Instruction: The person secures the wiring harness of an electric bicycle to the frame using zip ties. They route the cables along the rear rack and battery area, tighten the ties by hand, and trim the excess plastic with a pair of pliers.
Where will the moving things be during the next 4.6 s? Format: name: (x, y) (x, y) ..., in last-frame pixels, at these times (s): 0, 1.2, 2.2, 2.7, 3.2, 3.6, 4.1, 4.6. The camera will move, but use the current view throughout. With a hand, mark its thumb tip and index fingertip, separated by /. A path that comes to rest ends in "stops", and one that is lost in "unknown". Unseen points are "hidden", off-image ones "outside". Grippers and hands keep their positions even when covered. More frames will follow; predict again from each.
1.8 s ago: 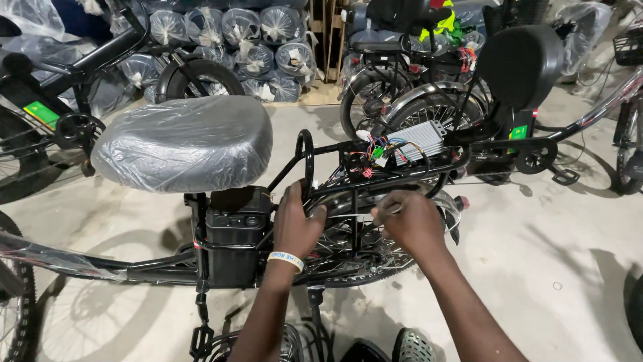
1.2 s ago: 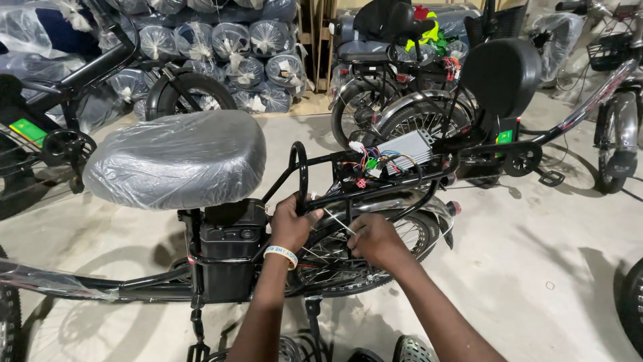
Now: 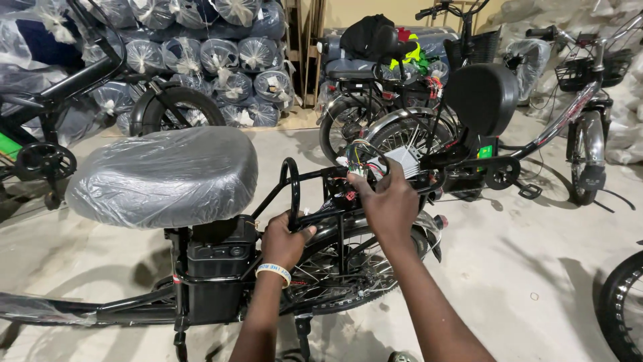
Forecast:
white plastic zip tie: hidden hidden hidden hidden hidden (326, 239) (295, 273) (304, 243)
left hand: (310, 228)/(308, 221) (306, 226)/(304, 216) (305, 229)/(310, 212) (303, 225)/(311, 214) (300, 228)/(307, 215) (297, 232)/(302, 208) (300, 228)/(291, 218) (298, 230)/(294, 216)
right hand: (350, 179)/(382, 168) (315, 215)/(320, 225) (321, 211)/(319, 222) (316, 242)/(312, 233) (318, 260)/(309, 253) (302, 273)/(303, 252) (303, 305)/(304, 312) (326, 239)/(324, 238)

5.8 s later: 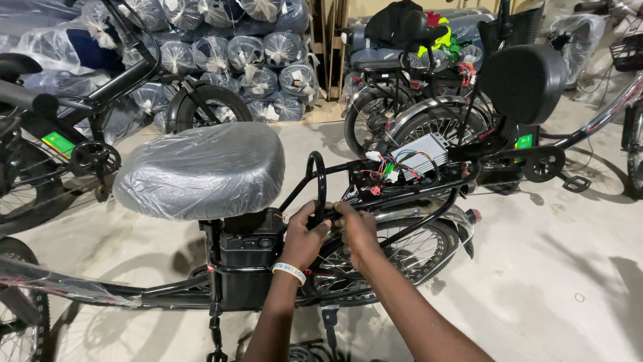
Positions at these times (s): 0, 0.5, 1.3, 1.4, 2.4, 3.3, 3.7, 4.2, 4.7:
white plastic zip tie: hidden hidden hidden (338, 219) hidden hidden (331, 223) (326, 226) (332, 225)
left hand: (327, 219)/(333, 203) (329, 218)/(330, 204) (328, 215)/(325, 208) (327, 215)/(324, 207) (330, 218)/(325, 207) (328, 220)/(318, 200) (323, 224)/(321, 206) (312, 198)/(309, 193) (322, 212)/(330, 199)
right hand: (336, 202)/(341, 213) (336, 203)/(338, 210) (339, 197)/(341, 212) (339, 202)/(342, 215) (335, 215)/(343, 218) (354, 209)/(345, 210) (340, 221)/(335, 219) (336, 218)/(336, 217) (338, 222)/(332, 220)

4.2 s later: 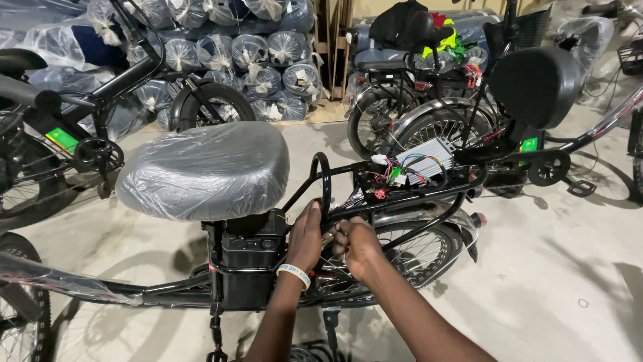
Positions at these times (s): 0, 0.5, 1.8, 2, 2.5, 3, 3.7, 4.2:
white plastic zip tie: (331, 231) (337, 231) (346, 211) (343, 211) stops
left hand: (317, 203)/(313, 197) (327, 217)/(336, 204) (335, 213)/(339, 208) (336, 213)/(339, 208) (335, 215)/(339, 209) stops
right hand: (340, 222)/(340, 222) (343, 228)/(337, 225) (354, 215)/(355, 208) (350, 215)/(349, 210) (344, 219)/(344, 212) (336, 216)/(335, 211) (343, 212)/(343, 207) (343, 218)/(342, 214)

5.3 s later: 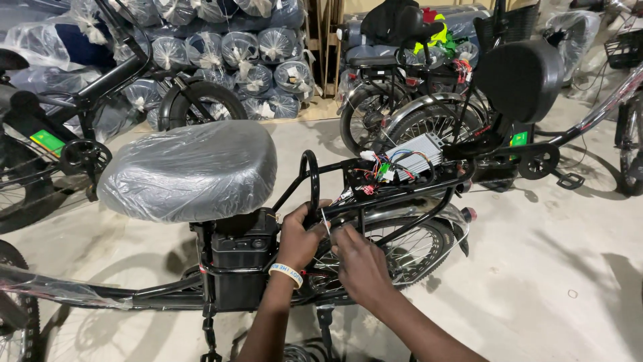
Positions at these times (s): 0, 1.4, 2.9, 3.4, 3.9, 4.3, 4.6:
white plastic zip tie: (325, 221) (322, 211) (330, 217) (326, 213) stops
left hand: (327, 225)/(332, 202) (324, 210)/(327, 207) (322, 213)/(322, 202) (323, 220)/(329, 201) (325, 217)/(328, 198) stops
right hand: (348, 253)/(339, 249) (325, 212)/(325, 209) (349, 215)/(345, 214) (335, 220)/(334, 226) (340, 208)/(338, 216) (341, 209)/(339, 220) (329, 210)/(329, 221)

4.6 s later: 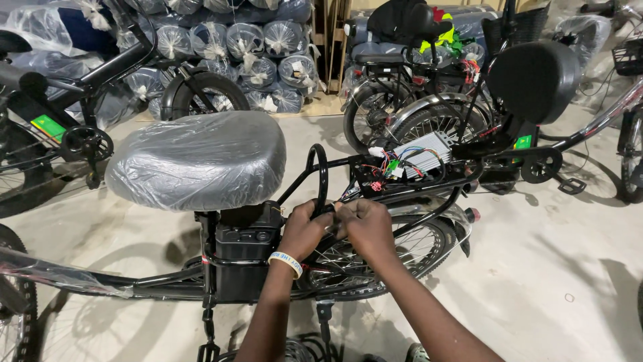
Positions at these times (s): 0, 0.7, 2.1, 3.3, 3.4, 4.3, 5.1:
white plastic zip tie: (335, 207) (335, 203) (343, 214) (340, 214) (340, 211) (337, 205) (344, 234)
left hand: (332, 211)/(336, 205) (332, 202)/(335, 205) (331, 203)/(336, 200) (333, 199)/(335, 198) (332, 202)/(335, 195) (341, 208)/(337, 199) (344, 219)/(344, 187)
right hand: (336, 208)/(336, 219) (343, 208)/(338, 213) (350, 230)/(344, 233) (342, 236)/(338, 233) (342, 237)/(338, 235) (342, 232)/(338, 224) (387, 199)/(390, 205)

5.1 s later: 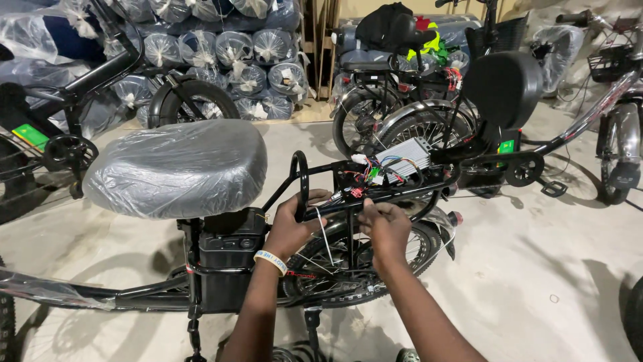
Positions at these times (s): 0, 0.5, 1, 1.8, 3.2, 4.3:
white plastic zip tie: (325, 235) (325, 235) (325, 235) (325, 235) (325, 235) (322, 221)
left hand: (326, 223)/(325, 191) (327, 223)/(333, 197) (326, 218)/(332, 198) (326, 214)/(330, 196) (315, 232)/(295, 210) (286, 232)/(296, 212)
right hand: (368, 202)/(371, 208) (375, 197)/(382, 207) (362, 190)/(398, 160) (366, 182)/(382, 167) (407, 180)/(409, 164) (324, 233)/(318, 226)

